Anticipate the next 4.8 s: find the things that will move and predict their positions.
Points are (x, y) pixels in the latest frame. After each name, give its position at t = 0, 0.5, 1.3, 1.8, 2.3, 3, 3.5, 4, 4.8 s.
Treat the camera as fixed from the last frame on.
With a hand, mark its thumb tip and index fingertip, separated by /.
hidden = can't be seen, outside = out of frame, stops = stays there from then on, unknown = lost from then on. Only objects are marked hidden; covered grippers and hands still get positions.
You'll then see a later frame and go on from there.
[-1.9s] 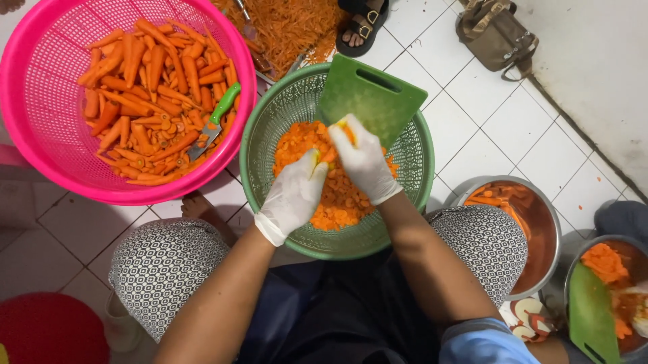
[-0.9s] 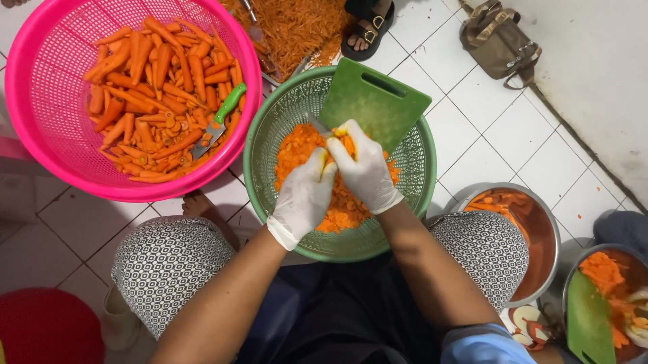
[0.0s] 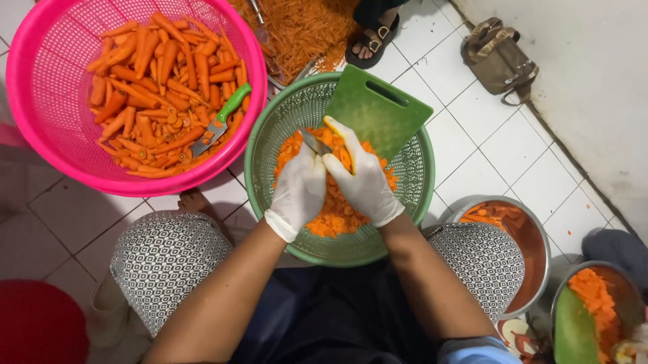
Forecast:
small kitchen knife: (322, 148) (334, 135) (333, 148) (336, 141) (328, 148) (327, 150) (324, 146) (326, 146) (319, 154)
peeled carrot piece: (329, 156) (329, 158) (325, 162) (333, 166) (321, 158) (320, 160) (319, 159) (322, 165) (310, 160)
left hand: (321, 155)/(325, 156) (340, 167)/(334, 163) (343, 158)/(332, 171) (346, 177)/(338, 178) (335, 161)/(331, 162) (334, 161)/(332, 163) (331, 163)/(328, 169) (336, 161)/(332, 174) (322, 165)/(325, 165)
right hand: (326, 159)/(325, 116) (335, 147)/(341, 135) (336, 162)/(338, 128) (337, 152)/(344, 149) (334, 162)/(336, 129) (331, 165)/(336, 129) (329, 161)/(332, 135) (328, 160)/(335, 148) (324, 169)/(326, 134)

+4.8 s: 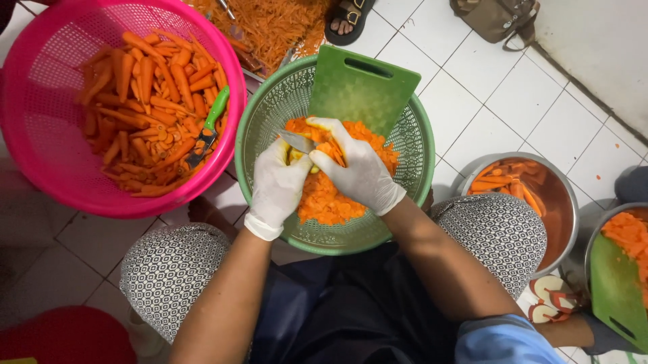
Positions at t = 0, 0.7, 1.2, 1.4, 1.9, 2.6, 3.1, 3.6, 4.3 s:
small kitchen knife: (305, 145) (300, 143) (310, 131) (304, 140) (300, 143) (324, 124) (369, 144) (365, 174) (342, 157)
peeled carrot piece: (298, 153) (290, 142) (308, 151) (294, 141) (286, 140) (310, 144) (293, 147) (217, 135) hidden
left hand: (311, 156)/(314, 156) (304, 150)/(306, 146) (325, 160)/(327, 154) (309, 148)/(312, 143) (308, 143)/(306, 136) (323, 157)/(324, 147) (306, 153)/(298, 138) (228, 142)/(228, 144) (138, 146)/(134, 147)
right hand: (312, 160)/(309, 123) (307, 159)/(305, 115) (316, 144)/(324, 134) (311, 153)/(310, 116) (307, 157)/(303, 113) (329, 133)/(330, 122) (368, 141)/(376, 134) (373, 161)/(376, 155) (349, 161)/(352, 134)

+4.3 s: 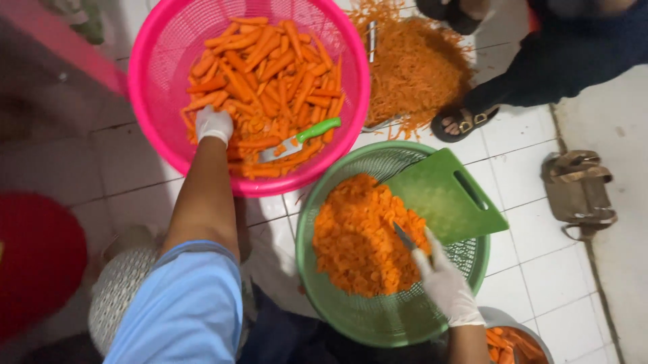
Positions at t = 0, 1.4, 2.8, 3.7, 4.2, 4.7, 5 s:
small kitchen knife: (409, 242) (447, 218) hidden (438, 223) (432, 220) (436, 228) (438, 227)
peeled carrot piece: hidden (418, 200) hidden (420, 215) (421, 215) (421, 221) (424, 222)
left hand: (223, 112)/(217, 110) (432, 214)/(426, 188) (400, 228)/(391, 215) (432, 232)/(426, 211) (425, 227)/(426, 217) (428, 237)/(426, 226) (435, 236)/(433, 215)
right hand: (416, 252)/(427, 226) (452, 245)/(455, 190) (545, 154)/(487, 134) (443, 249)/(447, 202) (440, 246)/(442, 201) (446, 246)/(439, 207) (446, 247)/(438, 208)

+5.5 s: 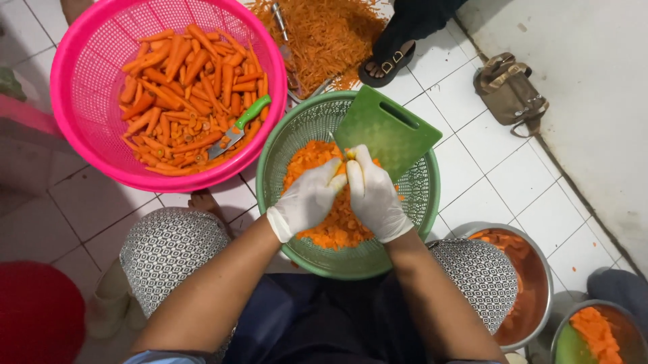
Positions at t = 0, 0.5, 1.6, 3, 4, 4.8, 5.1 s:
small kitchen knife: (340, 152) (353, 171) (337, 151) (327, 149) (337, 139) (326, 153) (329, 147)
peeled carrot piece: (340, 168) (332, 185) (327, 158) (327, 163) (336, 162) (329, 151) (331, 159)
left hand: (350, 176)/(344, 162) (336, 195)/(327, 184) (334, 163)/(326, 151) (332, 164)/(333, 158) (343, 171)/(339, 161) (328, 162)/(333, 162) (335, 168)/(340, 161)
right hand: (349, 161)/(341, 157) (367, 175)/(369, 174) (344, 161)/(336, 128) (337, 163)/(332, 144) (344, 153)/(341, 146) (337, 168)/(333, 132) (338, 161)/(336, 146)

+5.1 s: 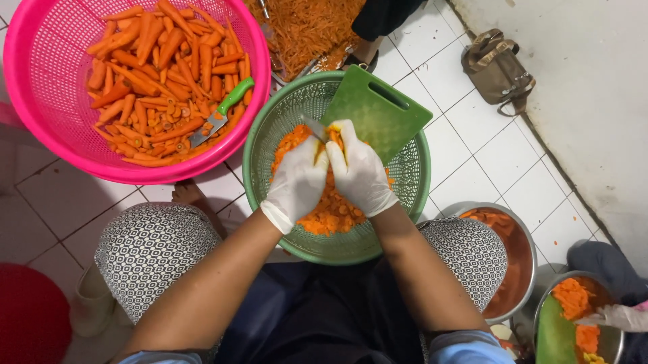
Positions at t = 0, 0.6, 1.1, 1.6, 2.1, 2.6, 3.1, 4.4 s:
small kitchen knife: (320, 132) (319, 135) (317, 138) (318, 137) (322, 127) (333, 141) (355, 145) (339, 115)
left hand: (327, 154)/(332, 147) (325, 152)/(326, 149) (319, 150)/(324, 148) (317, 148)/(320, 148) (332, 161)/(334, 153) (331, 158)/(322, 143) (326, 193)/(318, 194) (313, 130)/(327, 154)
right hand: (330, 147)/(327, 131) (327, 149)/(326, 126) (326, 154)/(322, 117) (329, 152)/(323, 119) (328, 142)/(326, 133) (344, 147)/(340, 137) (368, 149)/(370, 143) (350, 136)/(339, 118)

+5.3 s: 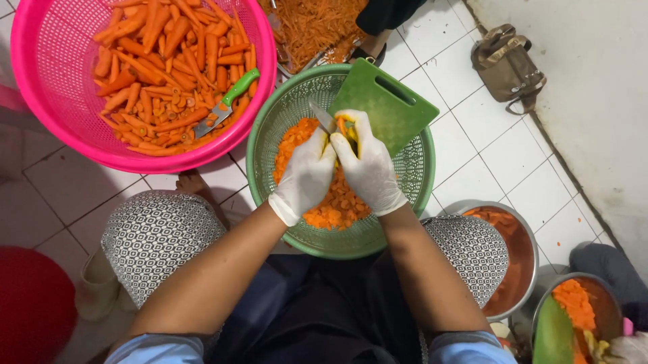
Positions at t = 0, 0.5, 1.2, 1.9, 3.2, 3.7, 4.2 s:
left hand: (333, 147)/(341, 130) (325, 142)/(334, 138) (324, 140)/(330, 139) (331, 147)/(332, 145) (331, 147)/(332, 139) stops

